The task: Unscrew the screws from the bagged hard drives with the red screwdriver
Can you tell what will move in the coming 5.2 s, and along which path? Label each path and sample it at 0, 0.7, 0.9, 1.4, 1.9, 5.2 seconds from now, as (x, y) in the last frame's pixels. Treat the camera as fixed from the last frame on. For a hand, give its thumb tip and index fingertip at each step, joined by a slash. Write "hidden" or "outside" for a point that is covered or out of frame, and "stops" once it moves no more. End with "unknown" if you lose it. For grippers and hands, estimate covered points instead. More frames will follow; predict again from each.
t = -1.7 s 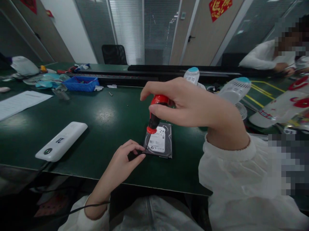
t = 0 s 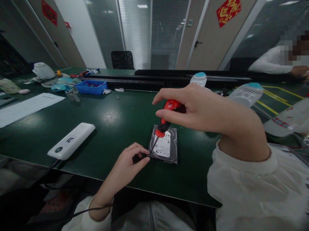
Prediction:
left hand: (147, 156)/(150, 155) (147, 156)/(149, 155) (147, 156)/(149, 155) (147, 157)/(149, 155) (148, 157)/(149, 156) (144, 166)/(143, 169)

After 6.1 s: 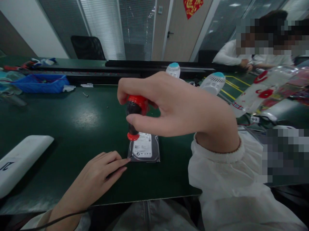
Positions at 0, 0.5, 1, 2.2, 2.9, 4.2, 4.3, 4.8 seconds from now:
red and black screwdriver: (133, 128) (136, 129) (132, 132) (128, 131) (133, 131) (133, 133) (132, 121) (135, 131)
right hand: (127, 119)/(128, 111) (121, 118)/(128, 109) (122, 123)/(123, 108) (126, 122)/(127, 111) (121, 120)/(128, 111) (124, 126)/(122, 106) (121, 128)/(121, 107) (116, 115)/(125, 107)

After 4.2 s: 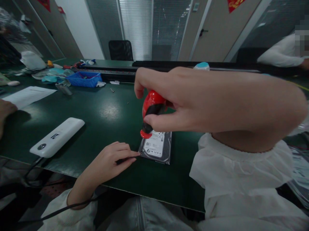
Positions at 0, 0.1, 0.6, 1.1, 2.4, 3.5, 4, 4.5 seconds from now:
red and black screwdriver: (147, 127) (148, 116) (149, 126) (149, 129) (149, 125) (151, 125) (149, 126) (150, 115)
right hand: (140, 119)/(141, 101) (137, 120)/(140, 102) (135, 108)/(143, 102) (143, 118)/(141, 98) (142, 115)/(139, 105) (141, 115)/(146, 102) (143, 118)/(141, 99) (138, 119)/(139, 102)

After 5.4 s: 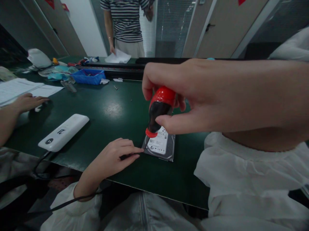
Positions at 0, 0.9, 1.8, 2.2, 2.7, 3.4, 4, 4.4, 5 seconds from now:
red and black screwdriver: (154, 124) (156, 114) (153, 123) (151, 122) (152, 122) (153, 122) (155, 123) stops
right hand: (152, 120)/(150, 99) (150, 102)/(149, 103) (150, 114)/(140, 88) (149, 113)/(159, 96) (151, 114)/(144, 104) (154, 111)/(149, 107) (150, 108)/(155, 100) (152, 106)/(150, 94) (144, 107)/(147, 92)

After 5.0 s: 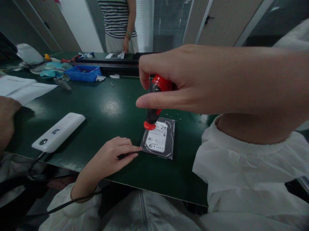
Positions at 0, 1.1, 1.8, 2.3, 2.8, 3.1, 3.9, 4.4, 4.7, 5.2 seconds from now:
red and black screwdriver: (152, 116) (153, 119) (152, 119) (152, 121) (152, 125) (148, 121) (147, 118) (175, 113) (204, 122) (219, 132)
tiny metal screw: hidden hidden hidden hidden hidden hidden hidden (144, 145) (146, 142) (164, 142)
left hand: (136, 152)/(144, 150) (136, 152)/(143, 150) (135, 152)/(143, 150) (135, 152)/(143, 149) (136, 153)/(142, 150) (134, 149)/(135, 147) (138, 150)/(138, 144) (142, 150)/(142, 144) (147, 148)/(148, 144) (164, 142)/(161, 144)
right hand: (139, 101)/(143, 87) (140, 102)/(148, 87) (136, 104)/(143, 88) (150, 109)/(145, 88) (147, 114)/(140, 88) (138, 103)/(142, 91) (144, 105)/(142, 95) (192, 94)/(190, 88) (243, 102)/(240, 97) (255, 120)/(257, 117)

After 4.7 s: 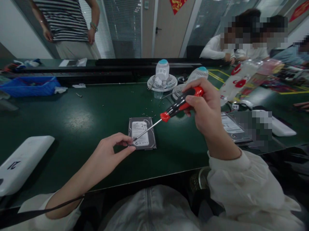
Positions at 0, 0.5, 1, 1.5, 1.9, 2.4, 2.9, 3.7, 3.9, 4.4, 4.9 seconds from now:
red and black screwdriver: (169, 114) (181, 118) (202, 110) (201, 103) (178, 82) (154, 84) (157, 84) (159, 82) (159, 81) (172, 112) (173, 128)
tiny metal screw: (132, 142) (147, 137) (153, 112) hidden hidden hidden hidden hidden hidden hidden hidden
left hand: (135, 146)/(134, 143) (147, 136)/(145, 140) (153, 112)/(152, 112) (134, 114)/(134, 112) (131, 131)/(128, 128) (132, 135)/(132, 131) (132, 134)/(132, 122) (128, 127)/(131, 119) (128, 127)/(130, 118) (130, 128)/(132, 119) (137, 151)/(132, 120)
right hand: (185, 97)/(183, 94) (196, 106)/(196, 104) (226, 101)/(228, 104) (229, 97)/(229, 95) (196, 59)/(194, 64) (160, 60)/(159, 57) (154, 67)/(163, 57) unknown

